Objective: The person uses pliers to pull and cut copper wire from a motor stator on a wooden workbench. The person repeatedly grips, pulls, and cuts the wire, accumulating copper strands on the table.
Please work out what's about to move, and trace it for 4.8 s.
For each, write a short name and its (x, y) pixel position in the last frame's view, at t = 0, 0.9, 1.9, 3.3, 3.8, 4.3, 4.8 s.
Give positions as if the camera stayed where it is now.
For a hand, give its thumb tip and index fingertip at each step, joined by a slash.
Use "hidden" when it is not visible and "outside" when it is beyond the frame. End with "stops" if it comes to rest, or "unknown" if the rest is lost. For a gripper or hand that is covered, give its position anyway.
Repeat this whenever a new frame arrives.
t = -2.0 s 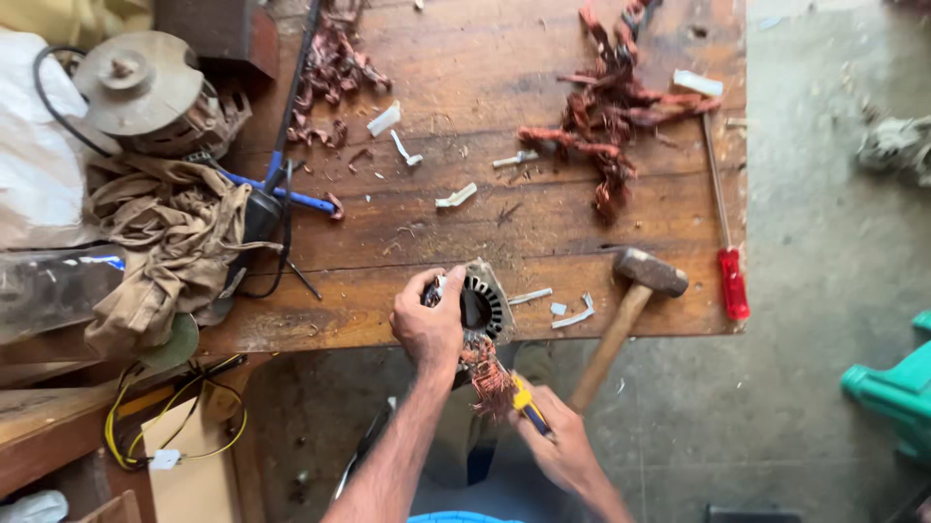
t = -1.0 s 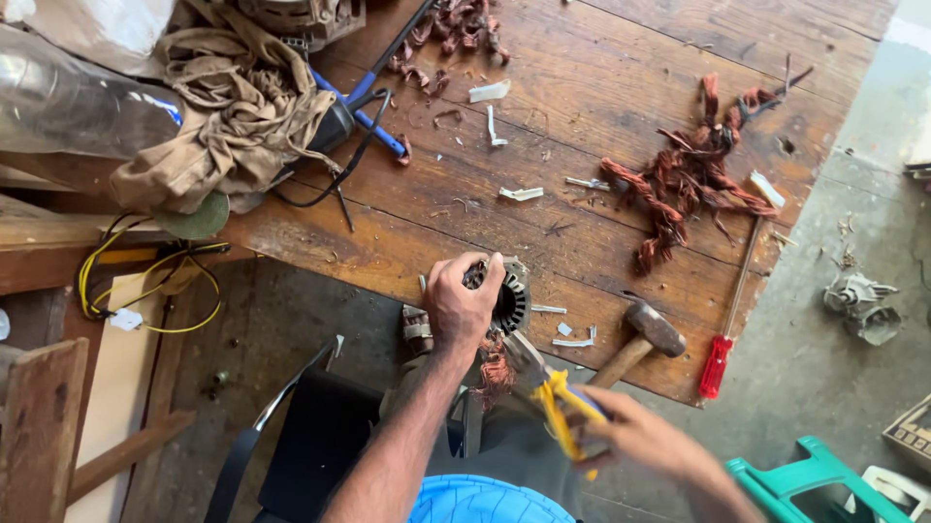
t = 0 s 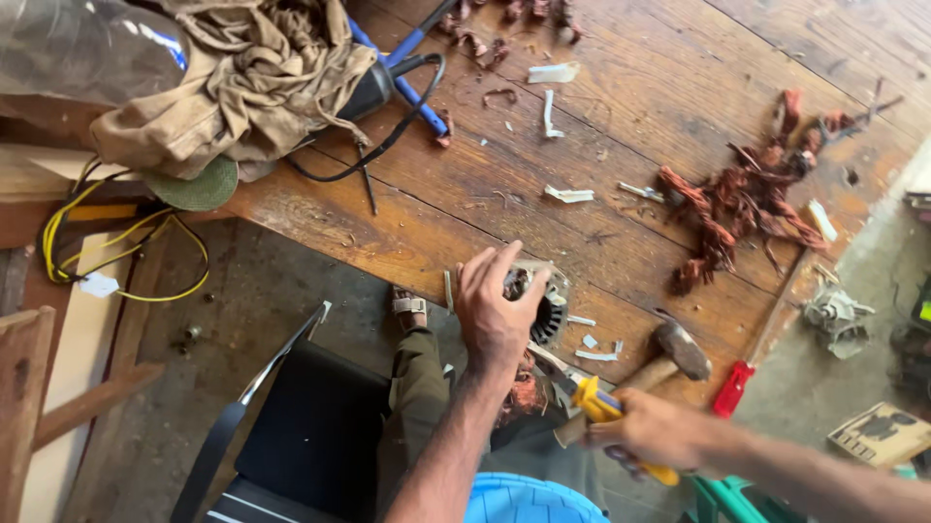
yellow-handled pliers: (596, 402) (550, 362) (616, 396) (610, 314) stops
motor stator with copper windings: (529, 305) (533, 276) (526, 288) (540, 276) (544, 280) (537, 288) (540, 278)
left hand: (550, 273)/(514, 245) (533, 221)/(523, 219) (526, 324)/(535, 304) (534, 334)/(504, 283) (474, 307)/(527, 248) (475, 299)/(580, 273) (489, 321)/(582, 274)
right hand: (589, 445)/(609, 451) (536, 375)/(570, 364) (602, 405)/(592, 414) (592, 338)/(605, 300) (530, 319)/(538, 304) (521, 338)/(538, 341) (545, 315)/(553, 315)

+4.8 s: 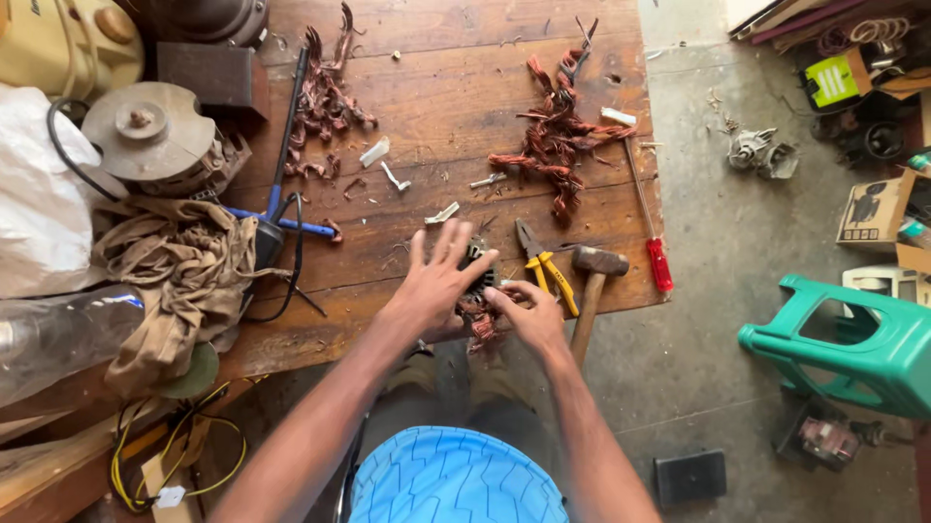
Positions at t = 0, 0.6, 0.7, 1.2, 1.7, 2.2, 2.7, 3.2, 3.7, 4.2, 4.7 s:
yellow-handled pliers: (541, 266) (545, 259) (545, 259) (547, 347) (491, 374) (489, 373) (494, 409) (569, 388) (530, 399) (519, 402) (482, 372)
left hand: (457, 326)/(490, 252) (479, 319)/(499, 315) (488, 320)/(502, 315) (517, 313)/(492, 320) (423, 354)/(406, 328) (460, 283)/(451, 252) (489, 229)/(476, 208) (467, 318)/(471, 303) (482, 291)/(476, 289) (471, 291)/(475, 275) (431, 313)/(429, 298)
right hand: (490, 295)/(499, 292) (538, 295)/(556, 274) (543, 288)/(558, 273) (544, 381)/(539, 373) (503, 402)/(484, 389) (485, 396)/(466, 394) (492, 428)/(512, 413) (557, 412)/(575, 426) (523, 430)/(535, 423) (510, 435)/(512, 426) (489, 392)/(472, 389)

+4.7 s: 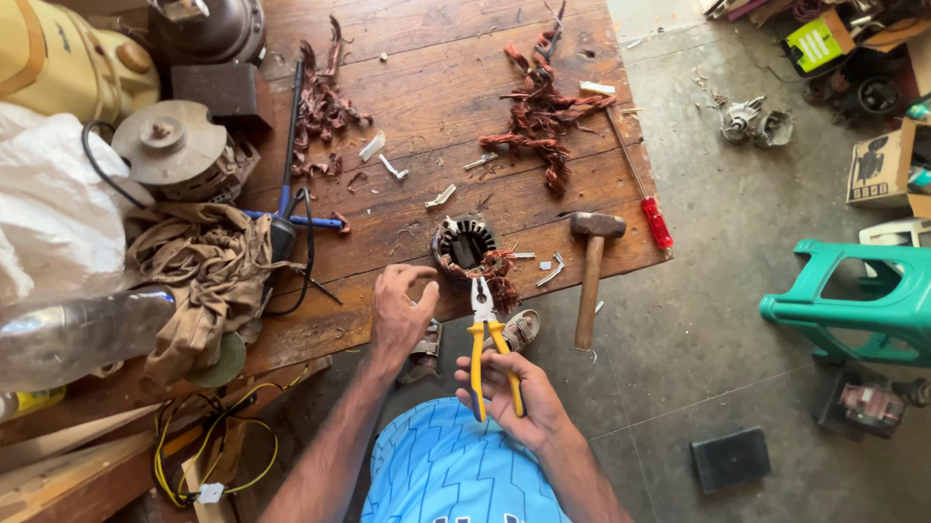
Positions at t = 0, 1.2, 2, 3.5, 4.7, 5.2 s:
yellow-handled pliers: (489, 338) (513, 339) (538, 364) (492, 334) (516, 322) (556, 384)
left hand: (434, 286)/(432, 273) (454, 283)/(472, 245) (475, 284)/(477, 276) (457, 257)/(457, 242) (466, 261)/(460, 246) (480, 272)/(471, 249)
right hand: (496, 355)/(481, 355) (509, 364)/(509, 342) (534, 391)/(539, 366) (493, 351)/(468, 340) (514, 335)/(526, 327) (554, 406)/(571, 389)

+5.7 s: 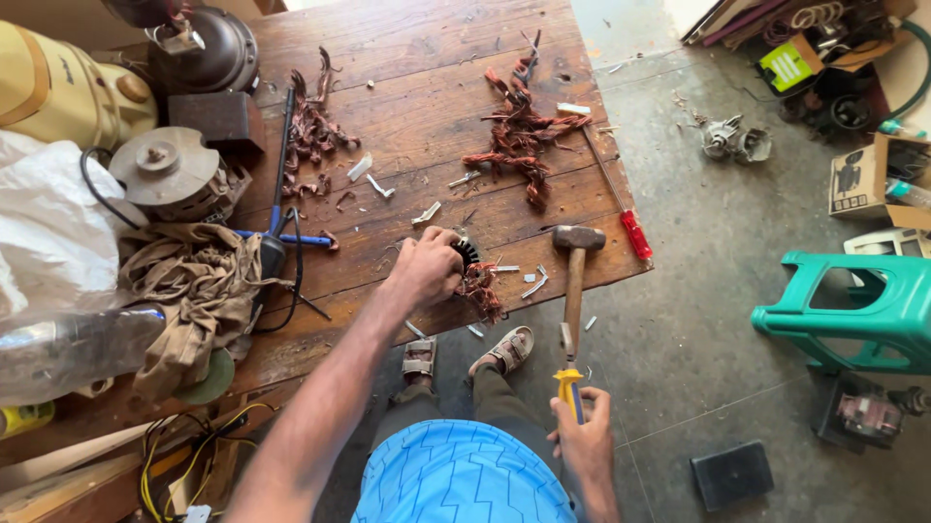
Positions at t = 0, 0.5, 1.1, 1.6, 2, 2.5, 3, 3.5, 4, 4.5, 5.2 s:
yellow-handled pliers: (569, 382) (520, 344) (512, 280) (504, 271) (541, 276) (550, 310) (490, 341) (479, 348) (468, 348) stops
left hand: (452, 282)/(459, 277) (460, 306)/(461, 301) (442, 346)/(437, 330) (431, 357)/(424, 342) (462, 310)/(454, 313) (471, 290)/(471, 293) (435, 301)/(426, 294) (444, 306)/(445, 272) (435, 305)/(445, 275) (435, 305)/(441, 272) (477, 340)/(456, 349)
right hand: (556, 400)/(577, 395) (513, 381)/(529, 355) (553, 298)/(531, 287) (529, 275)/(532, 265) (543, 304)/(554, 298) (557, 338)/(566, 341) (500, 365)/(488, 358) (487, 370)/(477, 366) (471, 369)/(439, 364) (458, 374)/(450, 377) (463, 379)/(452, 364)

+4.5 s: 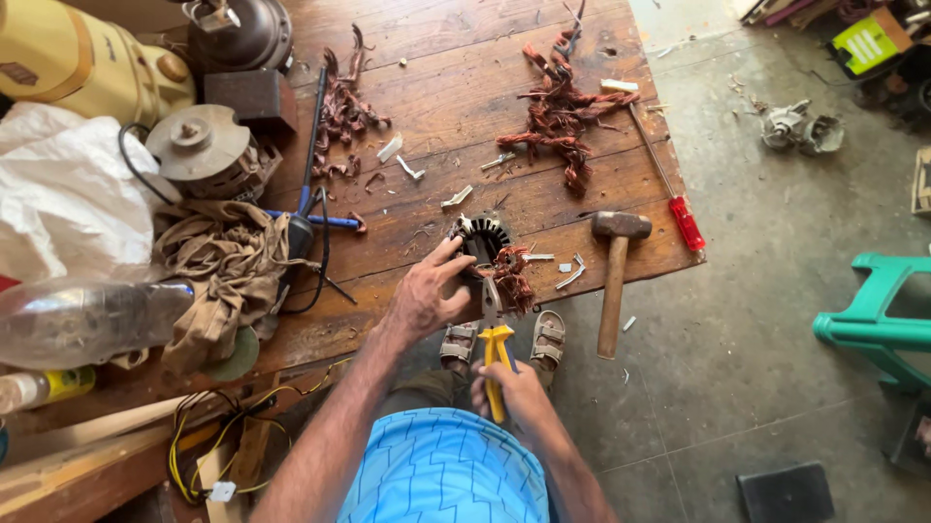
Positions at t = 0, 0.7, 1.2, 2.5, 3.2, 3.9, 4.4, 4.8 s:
yellow-handled pliers: (496, 341) (490, 339) (491, 341) (552, 328) (543, 390) (517, 340) (531, 349) (525, 369)
left hand: (462, 293)/(469, 259) (506, 331)/(484, 340) (505, 335)/(482, 341) (471, 297)/(460, 281) (499, 278)/(496, 270) (468, 320)/(466, 309) (469, 332)/(467, 321) (500, 280)/(502, 264)
right hand: (484, 367)/(475, 370) (489, 373)/(478, 357) (488, 370)/(477, 355) (562, 350)/(581, 350) (548, 421)/(558, 401) (523, 361)/(518, 356) (529, 368)/(530, 379) (520, 402)/(527, 393)

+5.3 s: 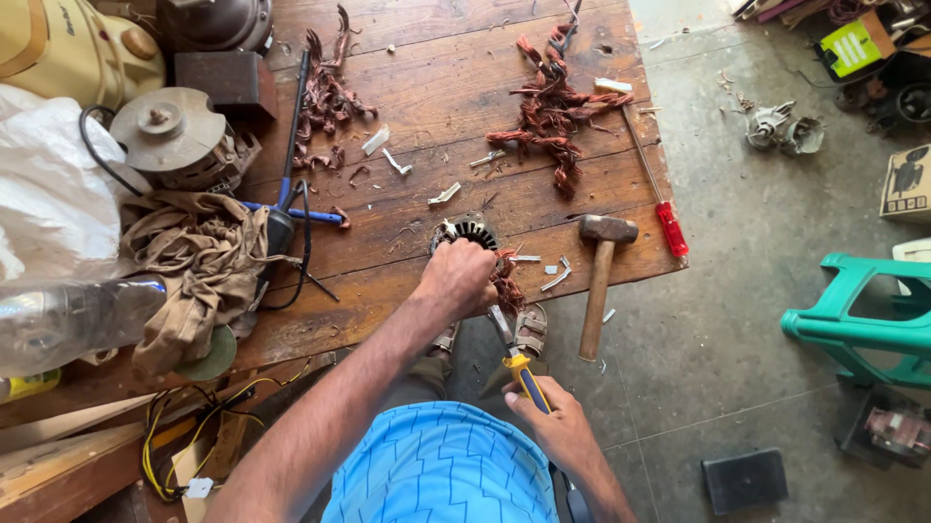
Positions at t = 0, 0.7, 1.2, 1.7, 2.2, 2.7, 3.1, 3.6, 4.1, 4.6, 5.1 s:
yellow-handled pliers: (518, 365) (492, 347) (494, 342) (486, 342) (519, 377) (620, 374) (654, 331) (609, 337) (552, 253) stops
left hand: (483, 288)/(471, 278) (475, 274)/(475, 268) (471, 278)/(473, 272) (472, 276)/(470, 272) (478, 276)/(475, 267) (479, 261)/(470, 252) (509, 306)/(509, 239) (501, 312)/(519, 268) (500, 315)/(531, 274) (495, 297)/(471, 230) (507, 287)/(491, 258)
right hand: (513, 400)/(511, 391) (502, 365)/(491, 370) (509, 356)/(498, 372) (485, 365)/(471, 374) (527, 404)/(534, 383) (623, 400)/(639, 390) (656, 355)/(672, 347) (604, 364)/(619, 361) (545, 291)/(555, 264) (506, 285)/(509, 283) (510, 281)/(516, 274)

